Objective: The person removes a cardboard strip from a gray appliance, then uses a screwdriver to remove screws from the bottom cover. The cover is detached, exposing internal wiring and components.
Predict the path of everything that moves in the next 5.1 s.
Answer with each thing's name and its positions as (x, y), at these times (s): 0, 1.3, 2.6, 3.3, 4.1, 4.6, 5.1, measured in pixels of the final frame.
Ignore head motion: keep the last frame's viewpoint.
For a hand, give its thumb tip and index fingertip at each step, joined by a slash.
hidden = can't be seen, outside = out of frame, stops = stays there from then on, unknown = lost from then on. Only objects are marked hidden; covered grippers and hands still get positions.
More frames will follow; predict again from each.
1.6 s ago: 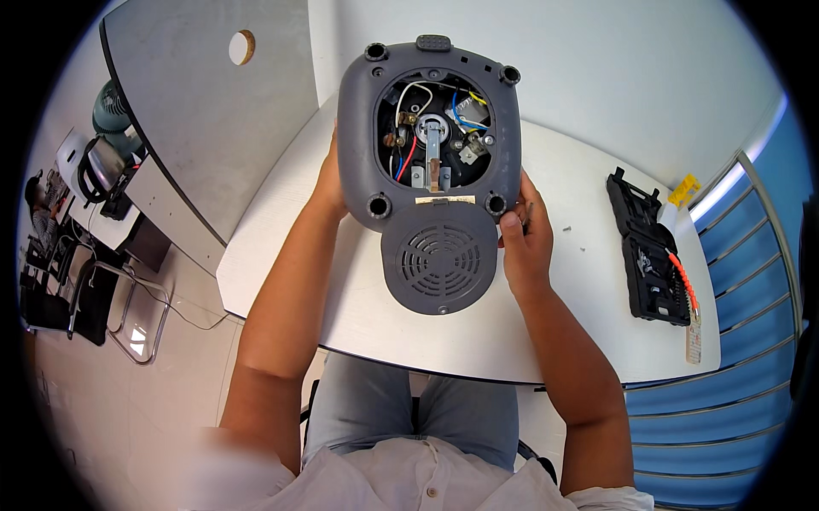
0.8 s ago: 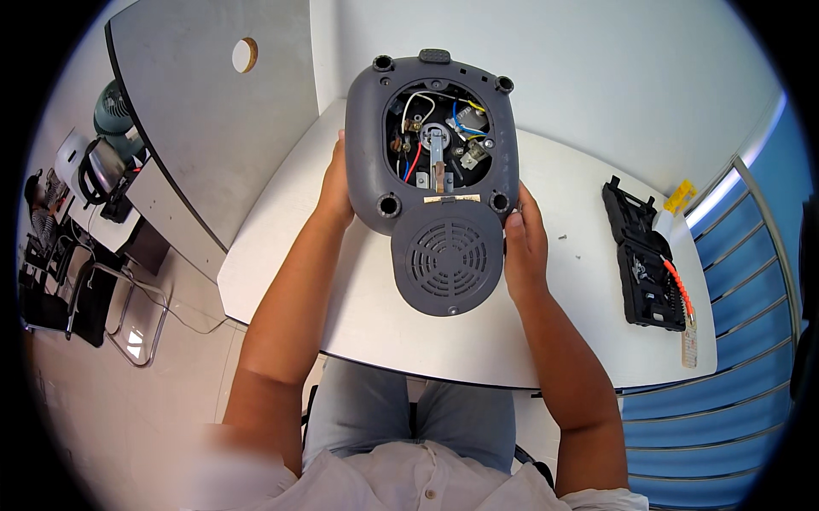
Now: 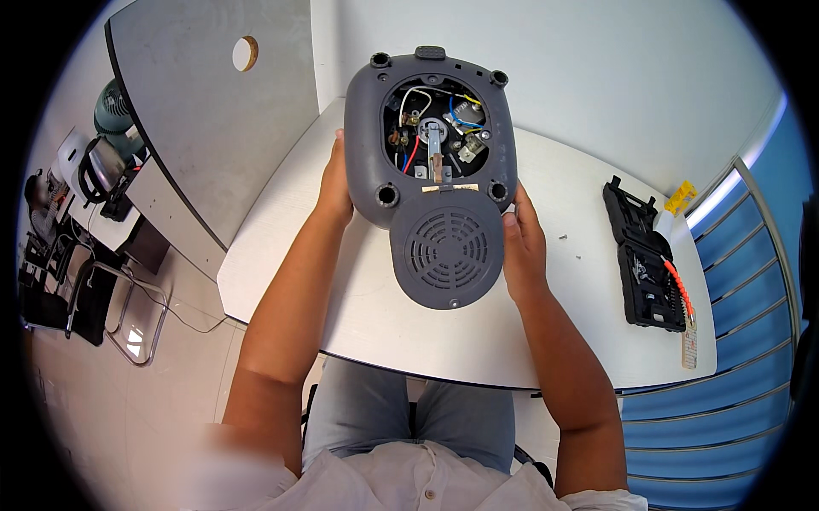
gray rice cooker with hinged vent cover: (429, 144) (445, 150) (420, 165) (437, 154) (426, 146) stops
black-handled screwdriver: hidden (533, 230) (521, 237) (527, 228) (612, 193) (539, 173) (537, 178)
left hand: (337, 129)/(365, 133) (359, 160)/(368, 106) (367, 131)/(381, 123) (375, 64)/(400, 61) (368, 56)/(403, 68) (373, 58)/(406, 70) (380, 59)/(408, 70)
right hand: (504, 209)/(510, 175) (541, 198)/(516, 181) (506, 214)/(508, 177) (508, 209)/(518, 181) (610, 189)/(616, 159) (557, 192)/(549, 168) (558, 197)/(547, 169)

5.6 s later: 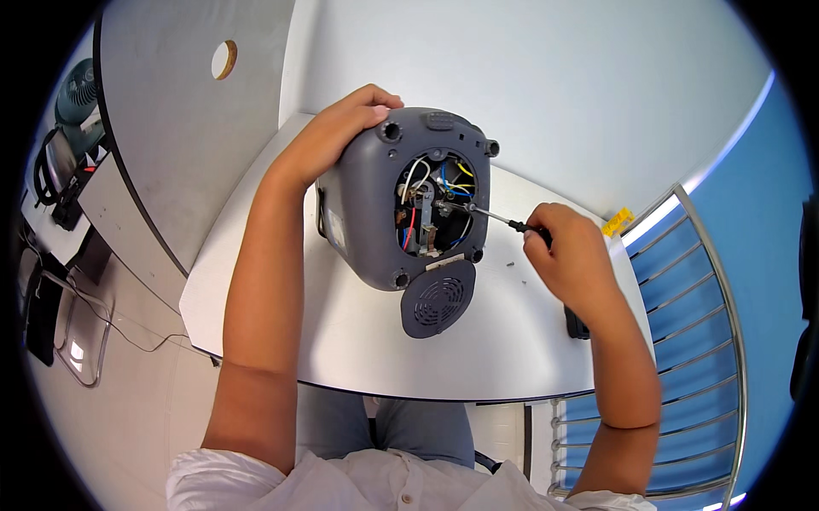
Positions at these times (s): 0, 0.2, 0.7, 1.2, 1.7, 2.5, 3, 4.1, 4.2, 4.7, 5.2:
gray rice cooker with hinged vent cover: (403, 198) (410, 201) (389, 167) (379, 160) (374, 180) (417, 201) (422, 221) (397, 207) (400, 207) (405, 213) (407, 222)
black-handled screwdriver: (517, 225) (507, 242) (496, 190) (494, 185) (494, 216) (526, 186) (504, 239) (472, 252) (468, 248) (478, 249) (481, 250)
left hand: (384, 107)/(398, 113) (380, 112)/(395, 112) (347, 82)/(371, 93) (355, 69)/(365, 89) (358, 82)/(377, 100) (413, 112)/(412, 115) (412, 192)/(420, 153) (445, 139)/(417, 121) (452, 137)/(428, 120) (454, 144)/(434, 126) (465, 151)/(439, 132)
right hand: (530, 236)/(536, 236) (516, 257)/(521, 254) (512, 204)/(507, 209) (504, 201)/(502, 205) (507, 230)/(504, 232) (524, 196)/(511, 192) (503, 243)/(493, 235) (476, 262)/(477, 266) (475, 260)/(475, 265) (480, 260)/(481, 261) (489, 258)/(483, 268)

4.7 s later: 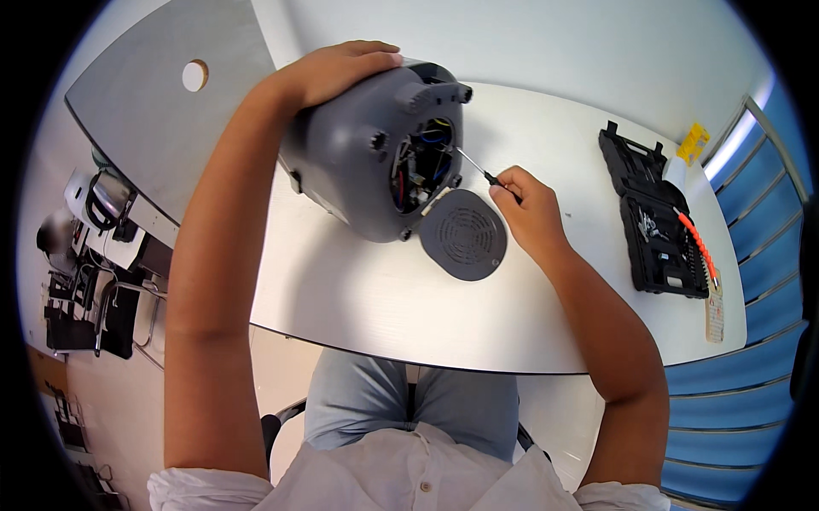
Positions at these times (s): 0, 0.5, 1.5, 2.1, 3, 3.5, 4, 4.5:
left hand: (395, 60)/(390, 54) (409, 63)/(399, 58) (412, 59)/(410, 57) (413, 61)/(414, 58) (425, 68)/(417, 61) (411, 62)/(408, 59) (422, 67)/(416, 60) (399, 68)/(398, 56)
right hand: (493, 190)/(499, 192) (506, 187)/(504, 201) (496, 188)/(507, 192) (495, 190)/(511, 193) (497, 198)/(513, 201) (505, 180)/(505, 199) (503, 192)/(518, 192) (498, 181)/(503, 200)

